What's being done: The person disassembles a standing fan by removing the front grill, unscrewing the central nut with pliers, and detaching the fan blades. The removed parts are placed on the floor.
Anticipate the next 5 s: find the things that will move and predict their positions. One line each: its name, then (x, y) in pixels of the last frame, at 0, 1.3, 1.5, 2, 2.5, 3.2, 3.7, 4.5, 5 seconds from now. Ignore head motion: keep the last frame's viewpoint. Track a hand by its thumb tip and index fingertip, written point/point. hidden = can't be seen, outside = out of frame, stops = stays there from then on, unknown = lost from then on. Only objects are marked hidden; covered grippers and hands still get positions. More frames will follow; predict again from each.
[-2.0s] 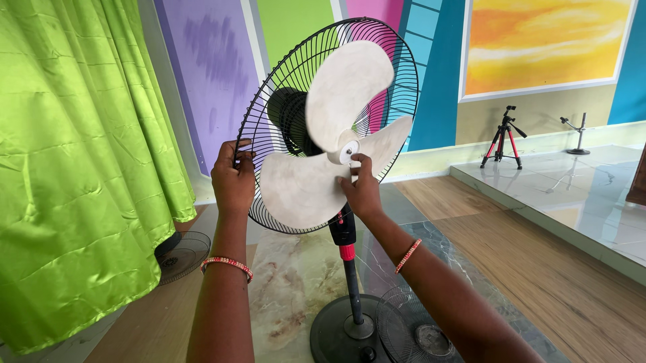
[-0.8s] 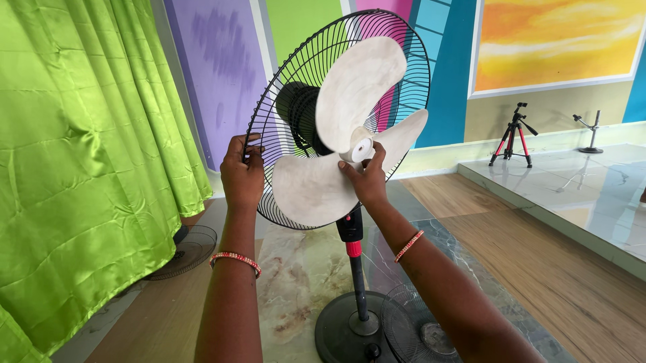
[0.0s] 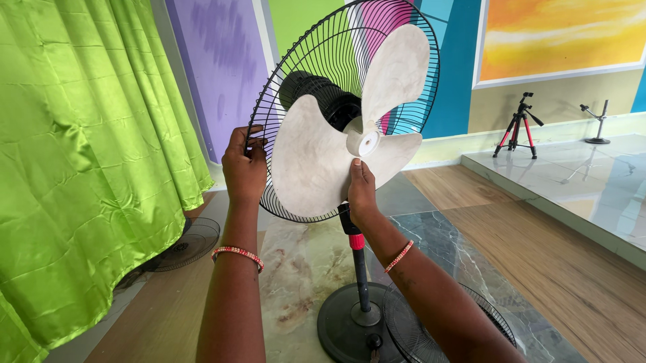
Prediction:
right hand: (356, 161)/(346, 160) (362, 170)/(368, 179) (358, 170)/(368, 173) (340, 146)/(388, 108) (360, 132)/(363, 149) (370, 135)/(368, 145) (367, 154)/(357, 163) (343, 173)/(367, 123) (341, 143)/(382, 121)

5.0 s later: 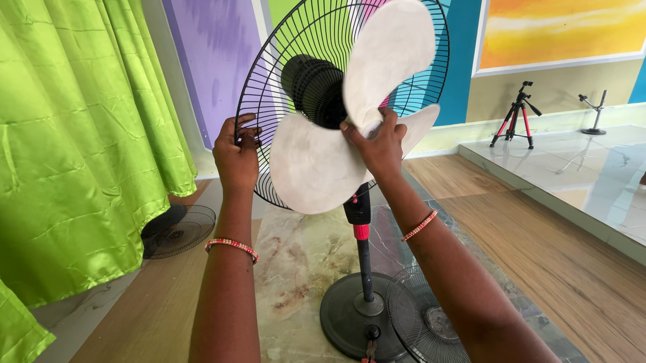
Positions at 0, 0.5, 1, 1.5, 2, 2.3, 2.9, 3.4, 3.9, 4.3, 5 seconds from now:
white three-blade fan propeller: (369, 128) (367, 128) (367, 125) (362, 131) (368, 128) (369, 129) (368, 123) (372, 129) (391, 144) (417, 183) (437, 256)
left hand: (248, 132)/(252, 118) (247, 134)/(252, 120) (246, 133)/(252, 117) (238, 135)/(245, 119) (242, 132)/(249, 117) (243, 133)/(249, 117) (244, 135)/(251, 119) (243, 134)/(250, 117) (240, 132)/(246, 116) (234, 132)/(240, 119) (263, 219)/(242, 194)
right hand: (343, 129)/(386, 107) (339, 129)/(383, 110) (354, 117)/(381, 123) (372, 135)/(396, 132) (357, 151)/(391, 114) (357, 156)/(384, 115) (344, 123)/(390, 107) (357, 138)/(377, 136) (378, 148)/(378, 151) (418, 191)/(401, 195) (443, 254)/(421, 257)

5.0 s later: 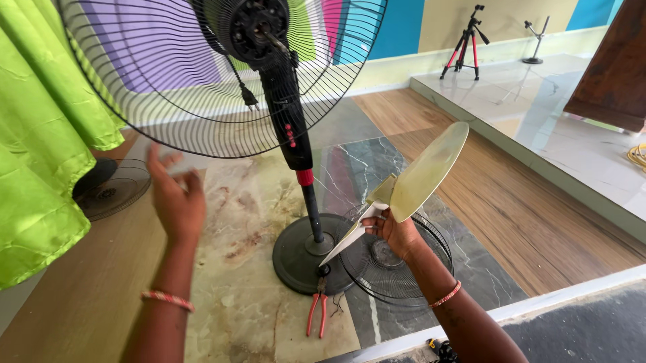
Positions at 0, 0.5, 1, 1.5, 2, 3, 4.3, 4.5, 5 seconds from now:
white three-blade fan propeller: (386, 202) (387, 214) (377, 215) (370, 222) (371, 238) (370, 251) hidden hidden (374, 247)
left hand: (191, 176)/(158, 148) (334, 253)/(332, 241) (333, 257)/(334, 254) (341, 260)/(341, 258) (345, 268)/(346, 267) (339, 298)/(326, 298) (149, 43)/outside (133, 50)/(150, 16) (139, 54)/(156, 18)
right hand: (391, 200)/(371, 204) (399, 211)/(375, 223) (386, 238)/(387, 235) (388, 264)/(388, 262) (381, 270)/(388, 270) (380, 274)/(382, 276) unknown

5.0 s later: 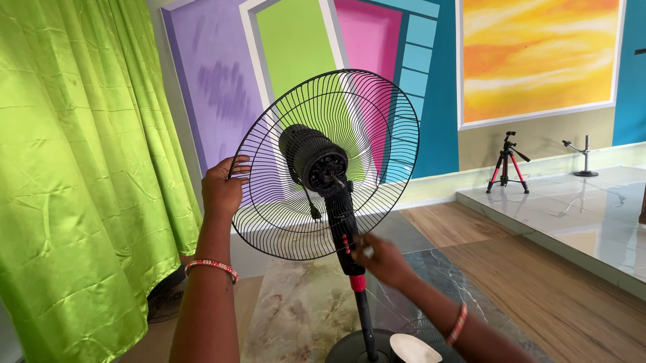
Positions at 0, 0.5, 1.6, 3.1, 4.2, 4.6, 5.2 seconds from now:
red-handled pliers: outside outside outside outside (380, 251) (421, 234) (420, 186)
left hand: (233, 181)/(248, 159) (235, 178)/(245, 159) outside outside (366, 292)/(378, 287) (357, 278)/(356, 271) (246, 196)/(238, 152)
right hand: (353, 255)/(355, 238) (372, 288)/(377, 280) outside outside (374, 289)/(372, 279) (406, 250)/(411, 249) (414, 208)/(421, 196)

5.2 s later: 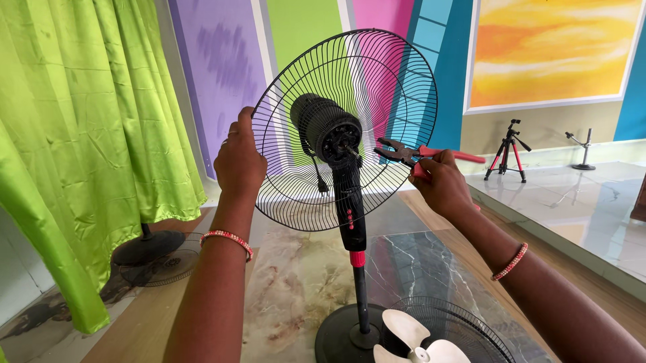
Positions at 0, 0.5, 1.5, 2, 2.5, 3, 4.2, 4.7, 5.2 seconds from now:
red-handled pliers: (420, 158) (419, 148) (397, 139) (395, 134) (396, 138) (394, 136) (394, 140) (394, 147) (392, 159)
right hand: (412, 179)/(420, 168) (414, 163)/(417, 153) (393, 155)/(391, 151) (387, 143)/(389, 130) (384, 144)/(396, 126) (385, 144)/(382, 125) (384, 159)/(385, 135) (385, 163)/(387, 144) (383, 171)/(386, 156)

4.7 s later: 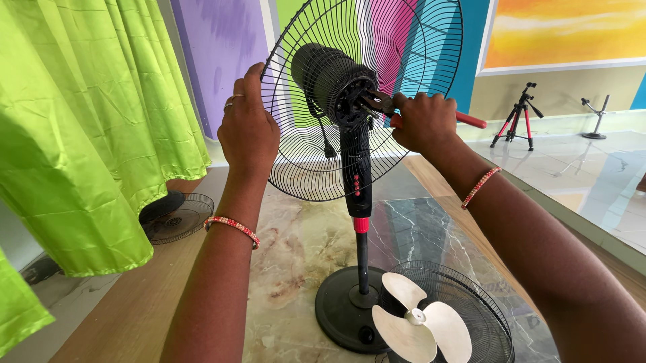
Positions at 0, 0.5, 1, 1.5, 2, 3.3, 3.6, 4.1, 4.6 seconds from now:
red-handled pliers: (410, 111) (406, 124) (400, 142) (387, 152) (346, 265) (367, 173) (367, 162) (365, 146) (369, 145)
left hand: (256, 110)/(256, 67) (255, 109)/(256, 67) (257, 111)/(261, 69) (260, 111)/(264, 69) (256, 118)/(258, 73) (361, 190)/(364, 195) (357, 185)/(361, 190) (357, 164)/(359, 173) (362, 158)/(370, 165)
right hand: (399, 128)/(402, 107) (397, 137)/(400, 121) (386, 150)/(395, 133) (377, 157)/(384, 150) (344, 246)/(334, 253) (376, 180)/(376, 171) (385, 169)/(388, 159) (390, 156)/(384, 144) (388, 156)/(386, 140)

